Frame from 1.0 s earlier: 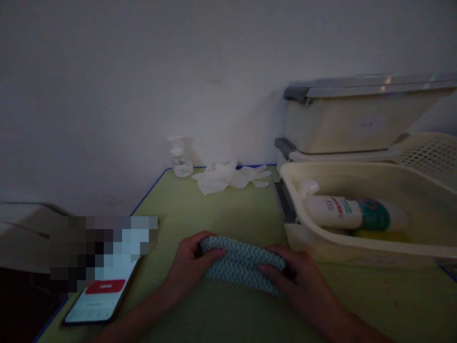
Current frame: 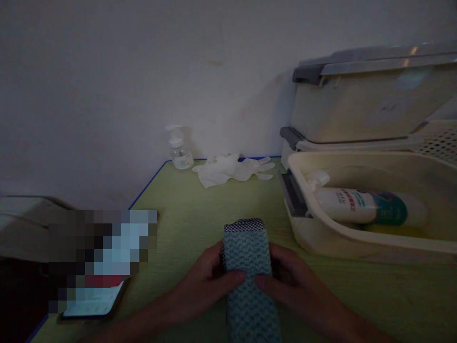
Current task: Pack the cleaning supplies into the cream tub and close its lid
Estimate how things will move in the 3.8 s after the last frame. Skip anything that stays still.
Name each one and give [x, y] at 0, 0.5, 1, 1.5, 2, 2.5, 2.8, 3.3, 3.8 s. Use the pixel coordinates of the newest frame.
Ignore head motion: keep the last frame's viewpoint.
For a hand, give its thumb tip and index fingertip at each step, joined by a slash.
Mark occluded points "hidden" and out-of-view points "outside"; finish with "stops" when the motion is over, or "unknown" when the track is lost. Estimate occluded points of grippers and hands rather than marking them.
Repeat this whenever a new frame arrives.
teal patterned cleaning cloth: [250, 284] [250, 271] [259, 297] [248, 281] [250, 263] [247, 286] [251, 287] [249, 269] [250, 290]
left hand: [248, 274]/[253, 252] [239, 259]/[244, 247] [232, 271]/[249, 285] [233, 276]/[248, 284] [245, 276]/[241, 245] [235, 282]/[239, 292] [233, 283]/[247, 285] [242, 279]/[236, 235] [241, 272]/[236, 233]
right hand: [251, 281]/[238, 260] [257, 269]/[245, 252] [263, 278]/[256, 267] [260, 276]/[257, 276] [258, 282]/[263, 264] [258, 276]/[251, 253] [259, 268]/[264, 262] [258, 270]/[269, 259] [252, 269]/[276, 278]

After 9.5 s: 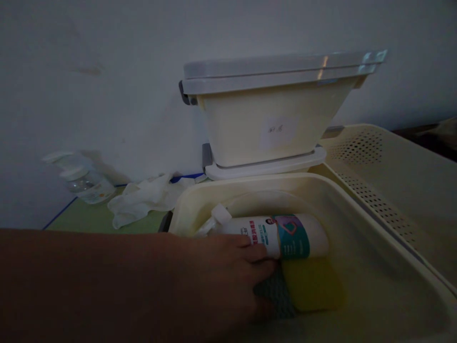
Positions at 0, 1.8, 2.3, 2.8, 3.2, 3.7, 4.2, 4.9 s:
teal patterned cleaning cloth: [277, 293] [255, 286] [255, 286] [255, 286] hidden hidden hidden hidden
white disposable glove: [146, 202] [146, 202] [146, 202] [146, 202] [146, 202] [153, 206] [147, 264] [146, 302]
left hand: [247, 312]/[261, 311] [126, 252]/[131, 249] [136, 262]/[141, 263] [118, 245]/[112, 218] [128, 241]/[121, 219] [121, 236]/[119, 226] [127, 267]/[121, 274] outside/[132, 256]

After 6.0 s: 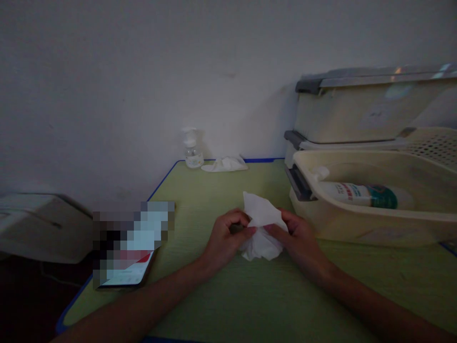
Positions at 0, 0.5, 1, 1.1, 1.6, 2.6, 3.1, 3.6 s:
white disposable glove: [261, 227] [257, 224] [249, 240] [249, 242] [252, 246] [244, 217] [241, 223] [237, 222]
left hand: [256, 228]/[248, 233] [243, 209]/[236, 213] [252, 214]/[254, 219] [251, 215]/[254, 219] [265, 238]/[262, 228] [233, 205]/[233, 208] unknown
right hand: [263, 223]/[262, 220] [267, 221]/[283, 227] [264, 228]/[270, 223] [265, 229]/[270, 218] [276, 248]/[266, 216] [273, 222]/[296, 231] [275, 227]/[275, 217] [276, 215]/[274, 229]

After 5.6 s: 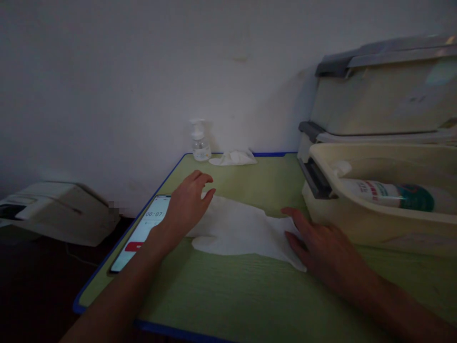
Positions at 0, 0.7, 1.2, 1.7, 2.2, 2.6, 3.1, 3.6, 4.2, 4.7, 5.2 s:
white disposable glove: [239, 229] [250, 234] stops
left hand: [214, 188]/[214, 184] [261, 261]/[267, 221] [257, 239]/[254, 207] unknown
right hand: [292, 231]/[281, 214] [301, 238]/[278, 221] [261, 251]/[260, 217] [261, 251]/[260, 217] [272, 241]/[260, 210] [265, 242]/[259, 215] stops

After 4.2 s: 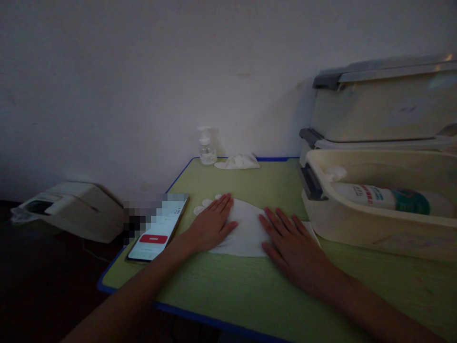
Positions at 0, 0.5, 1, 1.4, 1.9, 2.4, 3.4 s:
white disposable glove: [239, 163] [239, 163] [239, 163] [239, 163] [239, 163] [248, 161] [252, 224]
left hand: [237, 222]/[232, 200] [237, 221]/[233, 199] [237, 221]/[234, 199] [236, 221]/[234, 199] [236, 219]/[229, 193] [250, 170]/[248, 164] [251, 195]/[245, 208]
right hand: [264, 241]/[259, 217] [265, 241]/[260, 218] [265, 241]/[259, 218] [265, 241]/[259, 217] [264, 241]/[258, 217] [263, 242]/[260, 217] [270, 229]/[265, 218]

